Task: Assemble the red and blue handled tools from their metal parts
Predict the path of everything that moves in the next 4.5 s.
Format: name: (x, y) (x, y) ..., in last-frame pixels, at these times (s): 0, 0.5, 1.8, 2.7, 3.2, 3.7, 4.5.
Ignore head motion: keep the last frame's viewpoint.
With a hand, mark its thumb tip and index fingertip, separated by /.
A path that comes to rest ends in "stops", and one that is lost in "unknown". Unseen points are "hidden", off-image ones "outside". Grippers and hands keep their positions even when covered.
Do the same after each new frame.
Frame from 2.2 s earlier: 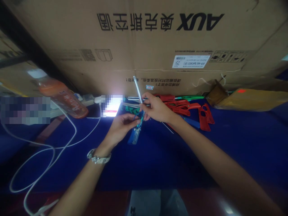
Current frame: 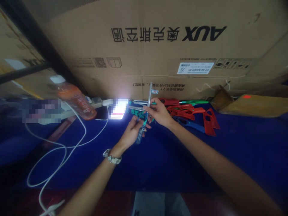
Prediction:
left hand: (147, 120)/(144, 122) (147, 119)/(142, 122) (139, 119)/(143, 125) (141, 118)/(142, 126) (142, 119)/(143, 126) (143, 119)/(143, 126) (146, 122)/(148, 129)
right hand: (142, 108)/(150, 105) (144, 107)/(152, 105) (145, 103)/(150, 105) (145, 102)/(150, 105) (146, 102)/(146, 104) (148, 103)/(147, 105) (150, 106)/(151, 102)

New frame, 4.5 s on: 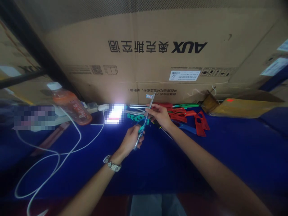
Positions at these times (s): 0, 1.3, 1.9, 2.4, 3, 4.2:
blue utility lighter body with metal tube: (145, 122) (161, 123) (154, 122) (152, 120) (148, 118) (148, 118)
blue plastic handle cover: (188, 128) (182, 125) (165, 124) (157, 121) (154, 122) (152, 123)
left hand: (141, 125)/(143, 131) (159, 122)/(163, 127) (153, 120)/(158, 120) (153, 121)/(156, 122) (152, 123)/(154, 120) (149, 115)/(152, 121)
right hand: (144, 110)/(146, 106) (181, 128)/(179, 121) (163, 122)/(163, 119) (154, 125)/(155, 116) (154, 128)/(152, 115) (154, 128)/(152, 116)

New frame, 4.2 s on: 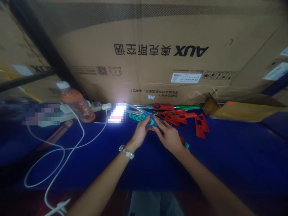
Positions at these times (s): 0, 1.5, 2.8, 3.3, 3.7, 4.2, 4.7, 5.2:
blue utility lighter body with metal tube: (148, 118) (146, 120) (152, 121) (149, 121) (147, 121) (145, 121) (140, 125) (140, 123)
blue plastic handle cover: (153, 122) (151, 125) (155, 125) (154, 126) (152, 126) (150, 129) (145, 133) (145, 132)
left hand: (150, 115)/(153, 121) (146, 113)/(146, 111) (153, 118)/(155, 119) (148, 113)/(150, 116) (146, 111)/(147, 115) (141, 111)/(145, 118) (133, 111)/(140, 120) (135, 109)/(141, 121)
right hand: (155, 128)/(153, 116) (152, 127)/(150, 125) (152, 126)/(152, 129) (150, 129)/(152, 132) (147, 129)/(148, 132) (146, 133)/(148, 140) (142, 139)/(146, 143) (143, 138)/(150, 143)

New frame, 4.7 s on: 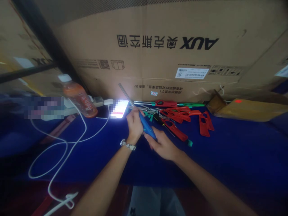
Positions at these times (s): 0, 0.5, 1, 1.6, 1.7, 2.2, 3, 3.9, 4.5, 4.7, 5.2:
blue utility lighter body with metal tube: (142, 120) (142, 119) (141, 120) (139, 121) (142, 121) (148, 122) (148, 122) (156, 120) (151, 114) (153, 117) (150, 119)
blue plastic handle cover: (148, 129) (147, 128) (147, 128) (145, 129) (147, 130) (156, 138) (156, 138) (159, 135) hidden hidden hidden
left hand: (135, 105)/(142, 116) (138, 104)/(144, 116) (134, 102)/(140, 115) (137, 104)/(141, 119) (143, 107)/(145, 121) (153, 108)/(152, 119) (151, 107)/(155, 117) (156, 117)/(156, 117) (154, 115)/(152, 116) (155, 119)/(155, 119) (153, 121)/(155, 120)
right hand: (145, 135)/(148, 139) (145, 134)/(153, 139) (147, 133)/(150, 134) (146, 138)/(149, 138) (146, 140)/(147, 134) (155, 140)/(146, 135) (149, 127)/(150, 137) (153, 128)/(154, 125) (155, 118)/(159, 115) (157, 106)/(156, 113) (159, 109)/(158, 114)

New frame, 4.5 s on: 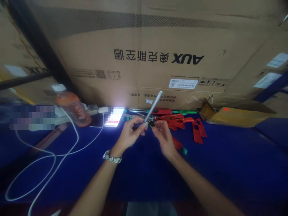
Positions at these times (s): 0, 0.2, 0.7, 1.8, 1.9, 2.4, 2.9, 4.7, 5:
blue utility lighter body with metal tube: (146, 122) (148, 126) (145, 128) (142, 125) (142, 125) (141, 126) (134, 129) (138, 126) (139, 125)
blue plastic handle cover: hidden hidden hidden (145, 136) (145, 137) (147, 139) (137, 133) (144, 133) (145, 130)
left hand: (149, 124)/(148, 125) (150, 128)/(150, 128) (149, 130)/(151, 128) (143, 120)/(141, 129) (143, 120)/(141, 130) (136, 114)/(143, 124) (135, 113)/(134, 125) (135, 115)/(137, 122) unknown
right hand: (150, 127)/(154, 123) (152, 115)/(151, 121) (154, 118)/(153, 123) (141, 131)/(141, 136) (141, 131)/(140, 134) (144, 127)/(139, 137) unknown

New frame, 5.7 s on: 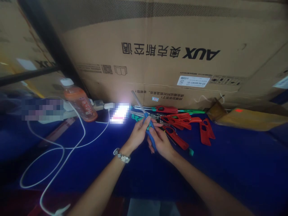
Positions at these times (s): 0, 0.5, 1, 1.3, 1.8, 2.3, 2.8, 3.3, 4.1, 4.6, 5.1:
blue utility lighter body with metal tube: (149, 123) (152, 122) (154, 120) (154, 121) (151, 121) (149, 119) (148, 120) (147, 122) (145, 125) (146, 126) (146, 128)
blue plastic handle cover: (152, 138) (154, 138) (157, 136) (156, 136) (154, 134) (153, 133) (153, 129) (151, 131) (149, 139) (153, 141) (153, 143)
left hand: (152, 117)/(155, 120) (154, 120)/(155, 122) (157, 125)/(152, 124) (156, 125)/(153, 126) (152, 124)/(150, 127) (152, 122)/(151, 124) (150, 122)/(149, 119) (146, 116)/(147, 114) (145, 114)/(146, 116) (146, 115)/(145, 119) (147, 116)/(144, 121)
right hand: (149, 127)/(146, 131) (152, 126)/(149, 131) (156, 124)/(152, 128) (156, 124)/(155, 127) (153, 127)/(153, 123) (153, 126)/(152, 122) (153, 129)/(152, 125) (151, 131)/(150, 127) (145, 131)/(146, 136) (147, 131)/(145, 135) (148, 132)/(146, 136)

